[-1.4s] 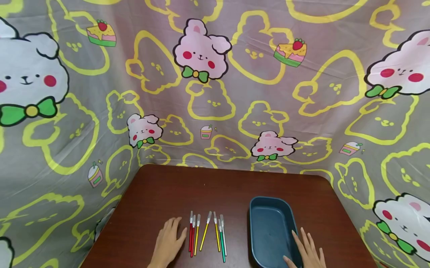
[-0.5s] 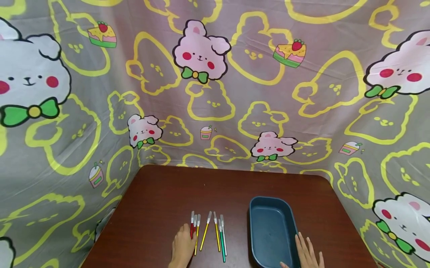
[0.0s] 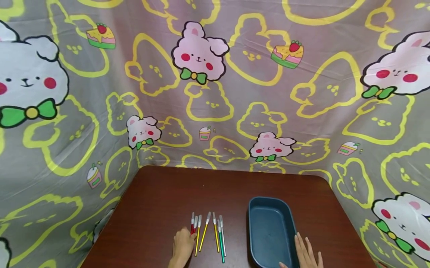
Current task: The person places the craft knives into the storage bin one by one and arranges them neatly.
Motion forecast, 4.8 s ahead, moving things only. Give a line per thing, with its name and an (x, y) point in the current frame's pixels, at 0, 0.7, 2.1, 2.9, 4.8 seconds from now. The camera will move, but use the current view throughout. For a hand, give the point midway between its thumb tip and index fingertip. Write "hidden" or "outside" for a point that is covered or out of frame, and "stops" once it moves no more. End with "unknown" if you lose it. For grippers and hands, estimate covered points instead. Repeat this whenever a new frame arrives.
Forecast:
red craft knife: (191, 232) (188, 231) (215, 231) (243, 230) hidden
left hand: (193, 237) (189, 235) (217, 237) (246, 236) unknown

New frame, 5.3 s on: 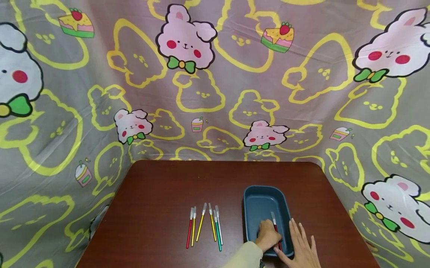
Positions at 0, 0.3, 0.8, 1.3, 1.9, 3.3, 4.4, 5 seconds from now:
red craft knife: (189, 228) (189, 228) (189, 228) (189, 228) (189, 228) (191, 228) (189, 225) (200, 220)

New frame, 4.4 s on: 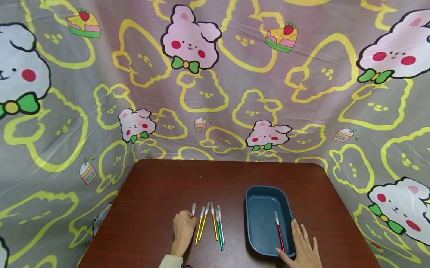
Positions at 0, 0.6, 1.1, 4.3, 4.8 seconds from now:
red craft knife: (192, 223) (204, 217) (225, 216) (272, 233) (272, 233)
left hand: (192, 221) (205, 213) (225, 211) (273, 224) (265, 215)

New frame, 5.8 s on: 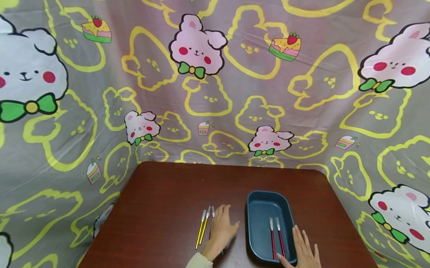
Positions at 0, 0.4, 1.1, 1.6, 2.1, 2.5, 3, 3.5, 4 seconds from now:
yellow craft knife: (200, 229) (200, 229) (200, 229) (201, 228) (199, 229) (198, 226) (212, 221) (233, 223) (252, 226)
left hand: (235, 214) (215, 219) (201, 225) (200, 226) (199, 228) (199, 225) (213, 218) (233, 219) (252, 223)

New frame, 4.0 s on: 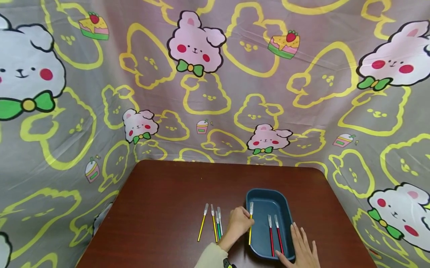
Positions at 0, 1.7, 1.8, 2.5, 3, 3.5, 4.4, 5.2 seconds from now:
yellow craft knife: (251, 223) (272, 235) (273, 235) (270, 234) stops
left hand: (251, 220) (274, 232) stops

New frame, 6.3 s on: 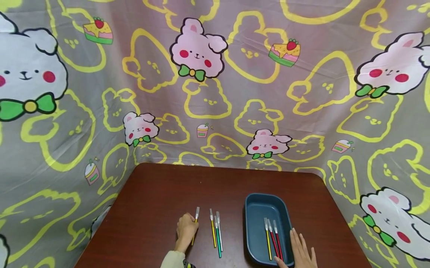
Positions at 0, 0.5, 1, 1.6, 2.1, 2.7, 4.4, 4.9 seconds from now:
yellow craft knife: (195, 226) (195, 225) (202, 220) (217, 221) (233, 223) (256, 229) (264, 238) hidden
left hand: (195, 224) (195, 225) (203, 219) (218, 219) (234, 220) (255, 227) (265, 231) unknown

